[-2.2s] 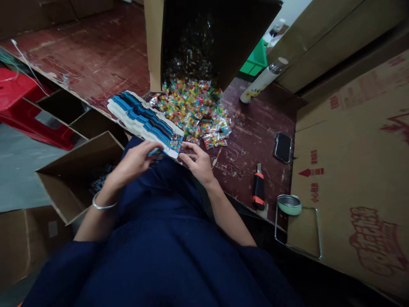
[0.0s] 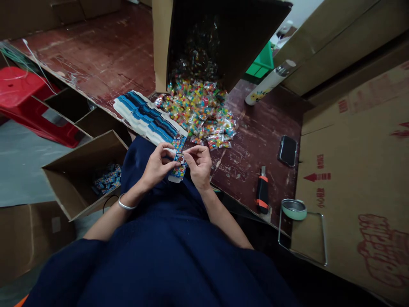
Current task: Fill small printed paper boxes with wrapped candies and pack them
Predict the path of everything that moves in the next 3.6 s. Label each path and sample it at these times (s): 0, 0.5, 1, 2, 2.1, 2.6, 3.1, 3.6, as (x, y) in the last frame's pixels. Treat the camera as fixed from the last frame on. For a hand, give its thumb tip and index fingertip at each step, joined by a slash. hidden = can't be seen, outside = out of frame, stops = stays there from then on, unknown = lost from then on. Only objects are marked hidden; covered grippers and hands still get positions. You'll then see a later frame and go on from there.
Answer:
small blue printed paper box: (178, 167) (179, 168) (177, 178) (176, 170) (176, 170) (183, 167) (182, 164) (183, 167)
clear packet of colorful candies: hidden hidden (206, 143) (202, 158) (201, 158) (187, 158) hidden hidden
left hand: (182, 164)/(174, 150) (184, 168)/(180, 151) (179, 175)/(178, 166) (177, 171)/(179, 159) (178, 171)/(178, 163) (185, 170)/(180, 164) (183, 164)/(179, 154) (186, 166)/(179, 155)
right hand: (186, 152)/(189, 152) (184, 151)/(188, 156) (195, 147)/(195, 146) (199, 157)/(198, 153) (198, 156)/(199, 155) (189, 153)/(190, 154) (186, 155)/(182, 156) (187, 155)/(189, 153)

